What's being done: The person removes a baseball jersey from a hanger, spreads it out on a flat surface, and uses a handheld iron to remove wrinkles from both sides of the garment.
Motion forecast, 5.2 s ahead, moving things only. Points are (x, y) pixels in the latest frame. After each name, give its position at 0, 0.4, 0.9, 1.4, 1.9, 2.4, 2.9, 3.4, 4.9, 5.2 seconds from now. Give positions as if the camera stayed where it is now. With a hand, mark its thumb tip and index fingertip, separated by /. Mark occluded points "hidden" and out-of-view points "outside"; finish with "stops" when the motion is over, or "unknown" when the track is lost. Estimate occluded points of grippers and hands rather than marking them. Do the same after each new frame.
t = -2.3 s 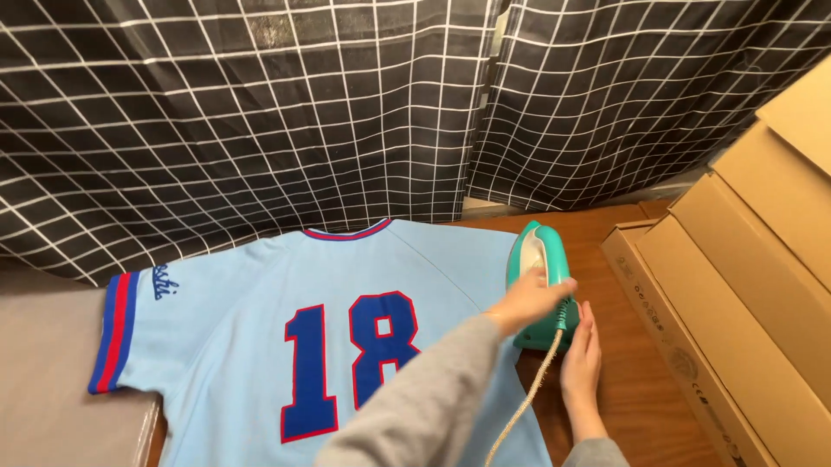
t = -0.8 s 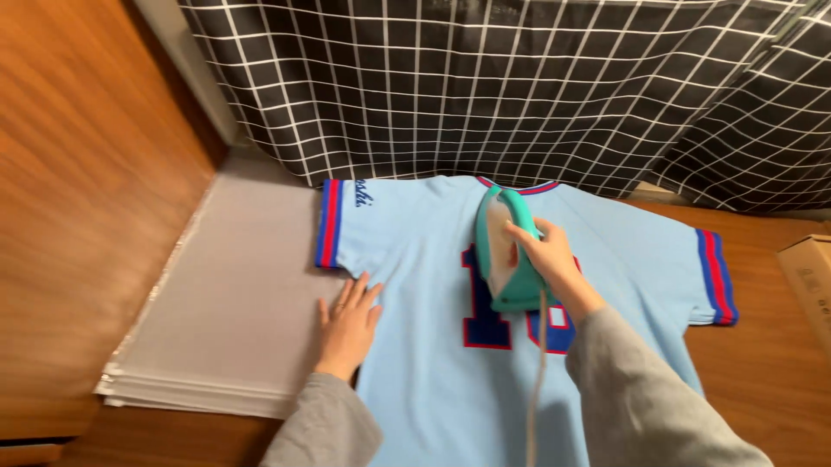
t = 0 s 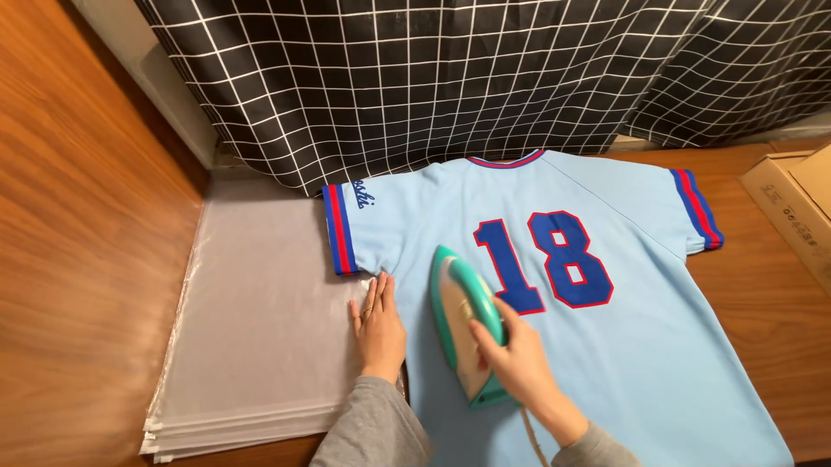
teal and white iron: (470, 324) (561, 313) (561, 315) (449, 342) (523, 321) (604, 314) (711, 319) (726, 322) (516, 422) outside
left hand: (385, 313)/(390, 279) (383, 314)/(388, 281) (598, 297)/(582, 303) (456, 318)/(447, 332) (566, 308)/(537, 311) (506, 325)/(492, 295) (495, 318)/(481, 293) (793, 331)/(758, 329) (416, 442)/(414, 403) (403, 446)/(405, 403)
right hand: (472, 325)/(473, 308) (572, 307)/(571, 314) (615, 333)/(602, 339) (614, 335)/(600, 340) (558, 345)/(544, 312) (609, 318)/(602, 282) (723, 323)/(729, 294) (784, 360)/(734, 345) (517, 421)/(518, 410) outside

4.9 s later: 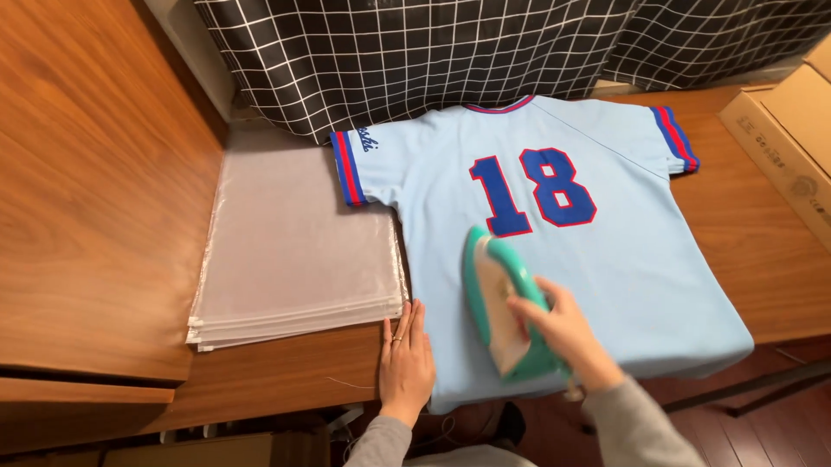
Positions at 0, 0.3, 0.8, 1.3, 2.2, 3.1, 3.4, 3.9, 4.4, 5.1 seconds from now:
teal and white iron: (508, 305) (463, 358) (572, 334) (586, 331) (508, 334) (732, 316) (735, 314) (691, 314) (614, 318) (681, 274)
left hand: (424, 336)/(421, 304) (413, 345)/(413, 305) (414, 343)/(419, 308) (639, 335)/(621, 339) (552, 326)/(524, 352) (483, 289)/(473, 263) (634, 282)/(623, 262) (754, 329)/(724, 325) (648, 341)/(630, 338) (690, 323)/(683, 317)
right hand: (509, 302)/(510, 298) (460, 359)/(456, 347) (574, 330)/(572, 320) (649, 310)/(626, 316) (542, 351)/(533, 311) (744, 327)/(753, 295) (764, 309)/(754, 296) (788, 309)/(718, 305) (682, 314)/(674, 318) (697, 286)/(684, 282)

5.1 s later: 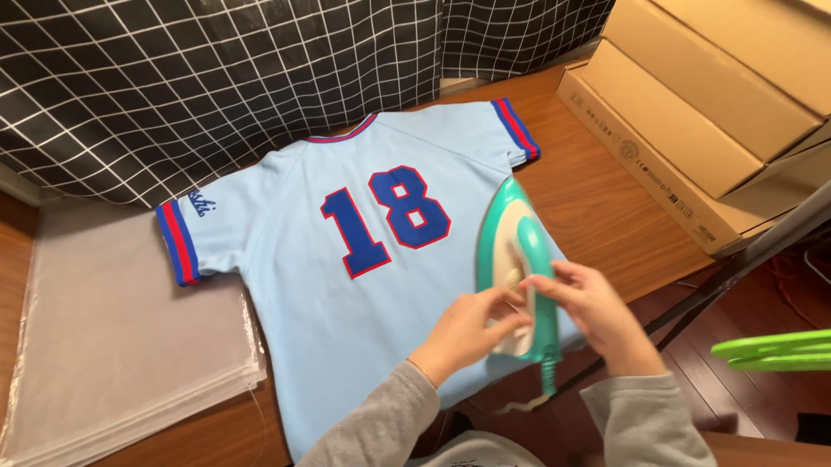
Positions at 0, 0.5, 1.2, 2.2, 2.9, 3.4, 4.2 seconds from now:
teal and white iron: (517, 272) (657, 192) (639, 230) (639, 230) (639, 230) (671, 262) (233, 454)
light blue number 18 baseball jersey: (403, 270) (403, 270) (403, 270) (396, 216) (389, 238) stops
left hand: (527, 321)/(525, 315) (376, 322)/(353, 291) (389, 333)/(361, 298) (349, 200)/(329, 186) (304, 291)/(282, 266) (266, 360)/(250, 329) (241, 365)/(233, 338)
right hand: (531, 281)/(525, 278) (643, 232)/(647, 215) (506, 298)/(519, 274) (439, 172)/(446, 158) (486, 256)/(498, 236) (645, 285)/(678, 278) (230, 435)/(247, 420)

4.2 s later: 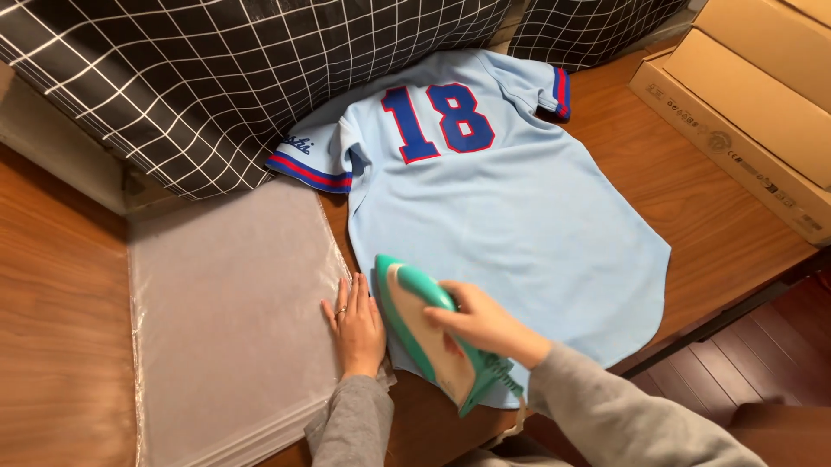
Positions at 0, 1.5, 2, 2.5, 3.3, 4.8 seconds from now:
teal and white iron: (438, 332) (555, 289) (432, 335) (542, 290) (656, 217) (583, 265)
left hand: (371, 301)/(362, 277) (611, 294)/(591, 299) (459, 335)/(452, 330) (574, 298)/(560, 292) (476, 266)/(457, 244) (479, 275)/(459, 256)
right hand: (422, 324)/(424, 319) (600, 292)/(596, 277) (606, 293)/(599, 279) (553, 304)/(542, 262) (675, 223)/(667, 212) (614, 257)/(621, 236)

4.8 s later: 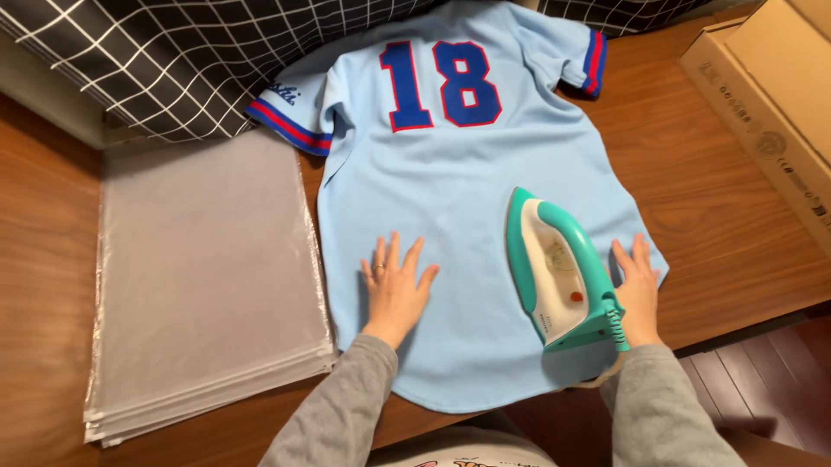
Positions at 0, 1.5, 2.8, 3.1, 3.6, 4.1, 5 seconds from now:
teal and white iron: (562, 270) (384, 327) (712, 273) (732, 272) (711, 284) (636, 344) (525, 333)
left hand: (435, 268)/(420, 242) (356, 307)/(351, 279) (364, 309)/(366, 279) (574, 273)/(557, 248) (781, 300)/(743, 281) (680, 387)/(661, 352) (577, 353)/(543, 313)
right hand: (598, 267)/(613, 243) (376, 331)/(393, 298) (715, 259)/(716, 254) outside/(748, 235) (686, 233)/(680, 219) (672, 265)/(666, 241) (667, 255)/(664, 248)

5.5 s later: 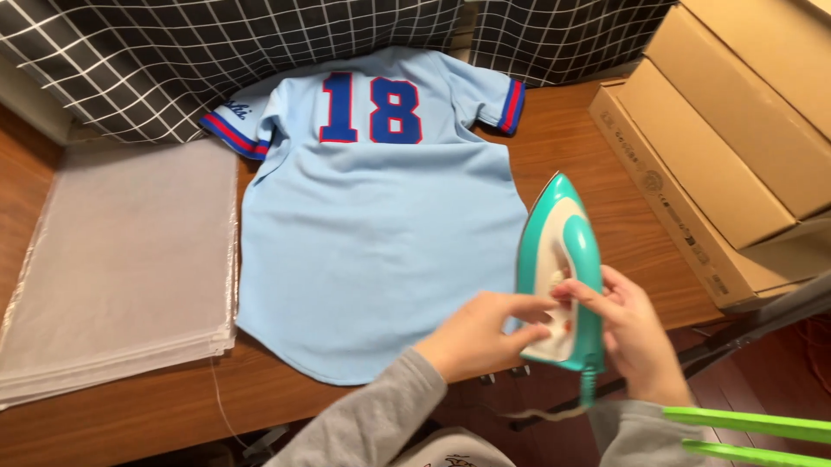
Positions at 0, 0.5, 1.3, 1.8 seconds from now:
teal and white iron: (561, 275) (654, 213) (623, 237) (623, 237)
light blue number 18 baseball jersey: (377, 197) (377, 197) (377, 198) (429, 224)
left hand: (545, 333)/(562, 314) (303, 237)/(299, 226) (283, 194)/(292, 170) (251, 191)/(261, 182)
right hand: (569, 287)/(567, 275) (637, 259)/(647, 238) (465, 256)/(483, 248) (402, 281)/(401, 265)

